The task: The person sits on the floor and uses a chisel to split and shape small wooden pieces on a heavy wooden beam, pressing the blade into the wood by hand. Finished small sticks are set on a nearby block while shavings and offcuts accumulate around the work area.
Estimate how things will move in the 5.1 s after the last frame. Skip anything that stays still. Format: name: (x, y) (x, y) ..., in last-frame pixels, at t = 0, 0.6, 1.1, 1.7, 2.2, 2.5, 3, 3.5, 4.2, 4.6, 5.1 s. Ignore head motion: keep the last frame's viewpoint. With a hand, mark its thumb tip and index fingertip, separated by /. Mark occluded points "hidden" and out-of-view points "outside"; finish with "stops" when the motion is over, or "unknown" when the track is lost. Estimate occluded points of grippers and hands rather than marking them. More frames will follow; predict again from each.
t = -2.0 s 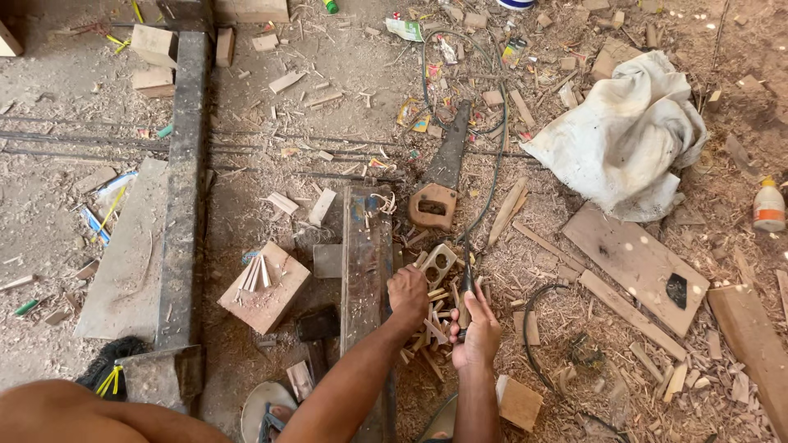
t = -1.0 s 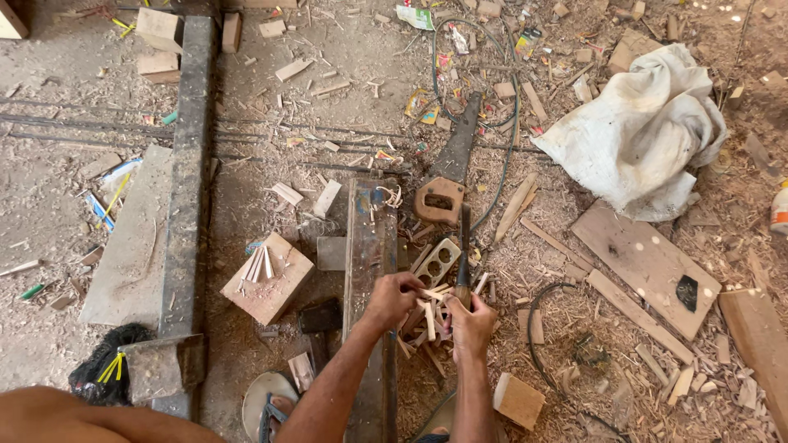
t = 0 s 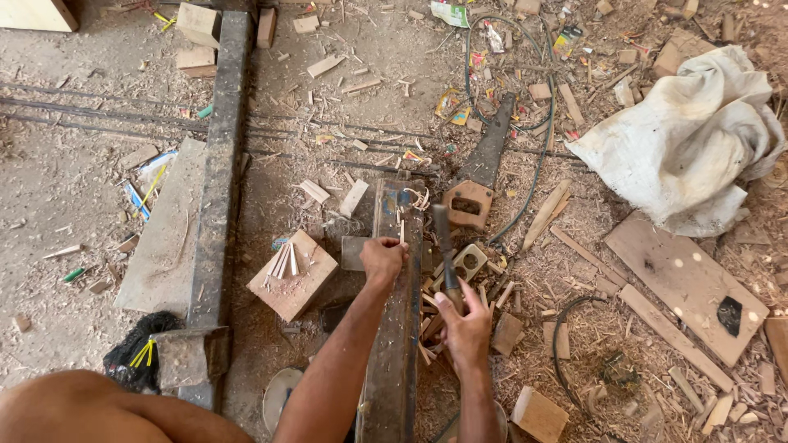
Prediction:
chisel with a wooden handle: (449, 271) (422, 270) (408, 289) (406, 273) (410, 285) (405, 278) (406, 270) (403, 266) (404, 287) (400, 290) (400, 262)
small wooden peg: (403, 234) (400, 237) (400, 226) (396, 219) (398, 223) (397, 220) (397, 224) (395, 233) (397, 231) (395, 229) (390, 226)
left hand: (405, 245)/(401, 244) (398, 251)/(396, 245) (394, 245)/(392, 248) (387, 240)/(387, 240) (387, 238)/(389, 239) (387, 243)/(389, 244) (388, 244)/(387, 245) (388, 249)/(387, 247) (393, 253)/(390, 252) (388, 246)/(386, 247) (389, 246)/(382, 247)
right hand: (439, 302)/(455, 282) (423, 296)/(434, 275) (405, 326)/(421, 302) (404, 300)/(420, 279) (408, 315)/(425, 296) (403, 307)/(419, 285) (405, 303)/(421, 283) (407, 298)/(420, 278) (403, 316)/(417, 295) (395, 305)/(415, 281) (394, 298)/(411, 280)

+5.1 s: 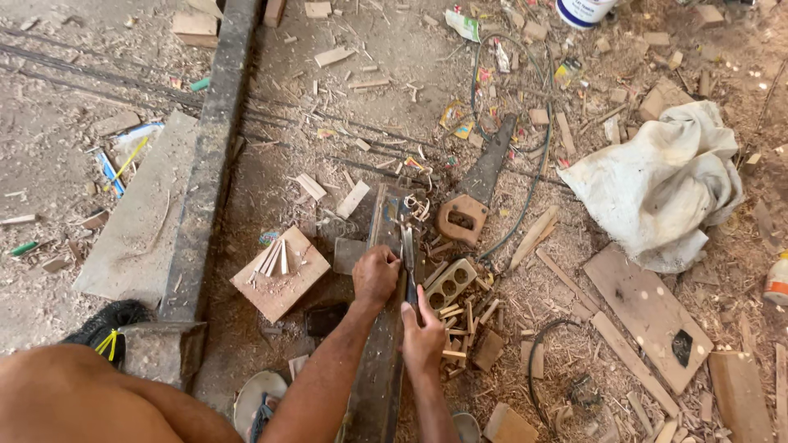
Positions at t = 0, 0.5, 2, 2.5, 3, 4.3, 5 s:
chisel with a wooden handle: (411, 281) (426, 287) (410, 293) (434, 301) (526, 316) (426, 293) (426, 290)
small wooden peg: (403, 241) (403, 243) (402, 251) (383, 239) (274, 262) stops
left hand: (399, 262)/(392, 263) (404, 262)/(398, 261) (399, 264)/(394, 263) (380, 262)/(374, 261) (425, 310)/(433, 310) (403, 261)/(402, 250) (405, 261)/(408, 252)
right hand: (404, 319)/(420, 300) (422, 317)/(432, 297) (408, 319)/(421, 302) (438, 317)/(438, 300) (529, 331)/(530, 319) (426, 322)/(437, 298) (429, 324)/(437, 303)

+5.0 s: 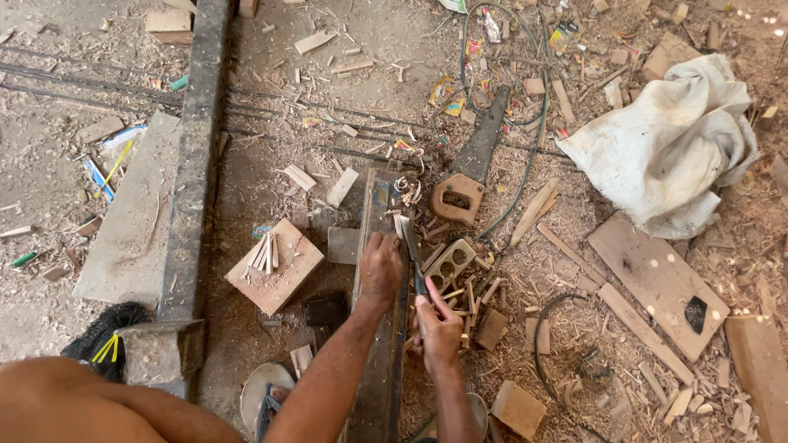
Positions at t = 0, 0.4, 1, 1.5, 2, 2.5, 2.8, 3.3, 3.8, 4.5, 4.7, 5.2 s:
chisel with a wooden handle: (416, 271) (418, 268) (410, 285) (406, 279) (401, 268) (398, 278) (397, 276) (412, 272) (401, 266) (412, 274) (411, 272) (397, 288)
left hand: (393, 242)/(396, 234) (393, 235)/(391, 230) (394, 241)/(392, 240) (385, 241)/(385, 244) (385, 240)/(385, 243) (380, 242)/(380, 245) (380, 242)/(380, 244) (388, 247)/(387, 246) (388, 243)/(386, 241) (384, 244)/(389, 237) (391, 244)/(388, 243) (384, 243)/(381, 243)
right hand: (419, 304)/(428, 282) (421, 298)/(430, 277) (408, 322)/(421, 299) (405, 314)/(416, 291) (403, 304)/(413, 284) (400, 301)/(412, 281) (395, 295)/(409, 273) (412, 307)/(424, 285) (401, 305)/(413, 285) (413, 299)/(421, 278) (409, 302)/(420, 280) (398, 324)/(412, 302)

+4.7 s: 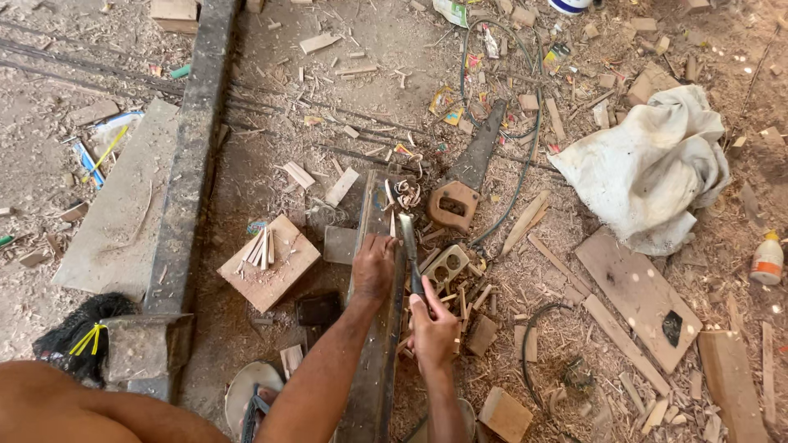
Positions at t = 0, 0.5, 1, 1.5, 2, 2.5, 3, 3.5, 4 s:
chisel with a wooden handle: (415, 271) (401, 285) (400, 271) (399, 272) (401, 266) (417, 268) (403, 279) (401, 267) (402, 271)
right hand: (413, 300)/(424, 279) (401, 322)/(415, 300) (396, 286)/(412, 263) (399, 307)/(415, 286) (401, 300)/(414, 281) (418, 293)/(424, 273) (403, 303)/(415, 284) (400, 306)/(414, 286) (400, 295)/(413, 276)

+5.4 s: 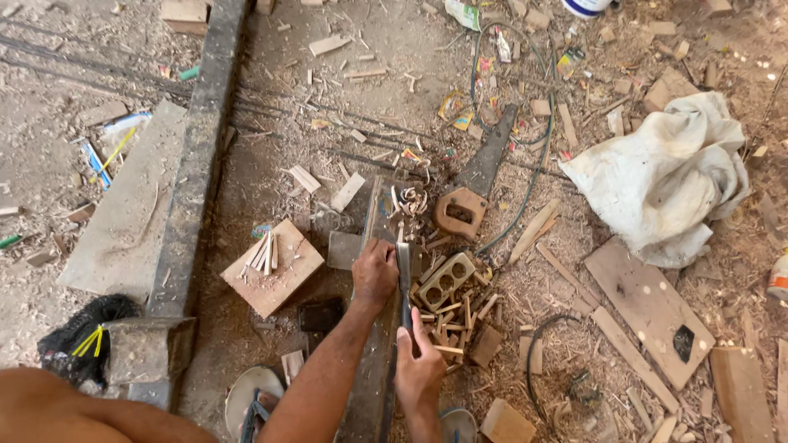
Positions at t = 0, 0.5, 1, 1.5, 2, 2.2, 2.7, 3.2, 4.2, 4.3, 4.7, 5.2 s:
chisel with a wooden handle: (405, 297) (411, 274) (498, 311) (508, 327) (505, 316) (489, 308) (461, 297) (417, 281) (406, 280) (403, 294) (400, 291) (406, 274)
small wooden peg: (400, 236) (398, 239) (277, 268) (277, 251) stops
small wooden peg: hidden hidden hidden hidden (387, 270) (381, 259) (397, 240) (394, 241) (403, 225) (400, 229) (398, 227) (397, 237)
left hand: (394, 251)/(391, 249) (400, 255)/(396, 250) (305, 270)/(293, 267) (456, 303)/(458, 302) (383, 252)/(384, 244) (387, 264)/(370, 246) (399, 251)/(395, 254) (393, 257)/(389, 250) (390, 247)/(391, 248) (389, 246)/(390, 246) (384, 248)/(387, 248) (389, 255)/(388, 250)
right hand: (405, 317)/(419, 297) (414, 310)/(424, 290) (500, 326)/(503, 312) (510, 339)/(517, 325) (502, 332)/(508, 319) (486, 329)/(496, 315) (455, 325)/(469, 306) (418, 312)/(429, 289) (401, 324)/(416, 305) (400, 318)/(417, 298) (402, 311)/(415, 291) (405, 311)/(414, 289)

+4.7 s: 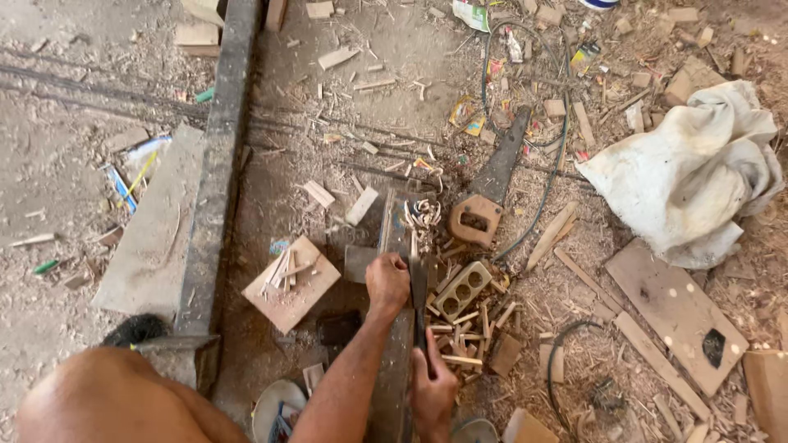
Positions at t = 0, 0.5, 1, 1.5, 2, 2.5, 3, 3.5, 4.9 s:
chisel with a wooden handle: (419, 313) (423, 295) (424, 305) (421, 303) (423, 315) (423, 291) (437, 309) (425, 325) (442, 311)
small wooden peg: (414, 246) (413, 258) (409, 261) (413, 252) (414, 249) (413, 254) (412, 262) (417, 256) (417, 256)
left hand: (400, 268)/(403, 268) (406, 275)/(405, 271) (410, 279)/(408, 278) (408, 275)/(406, 273) (409, 274)/(407, 273) (408, 276)/(406, 276) (415, 282)/(412, 276) (414, 281)/(409, 281) (417, 276)/(414, 271)
right hand: (421, 334)/(433, 312) (424, 334)/(432, 310) (423, 339)/(436, 314) (421, 347)/(434, 325) (422, 333)/(437, 309) (421, 332)/(433, 309) (436, 338)/(445, 318) (424, 353)/(438, 330) (447, 333)/(444, 313)

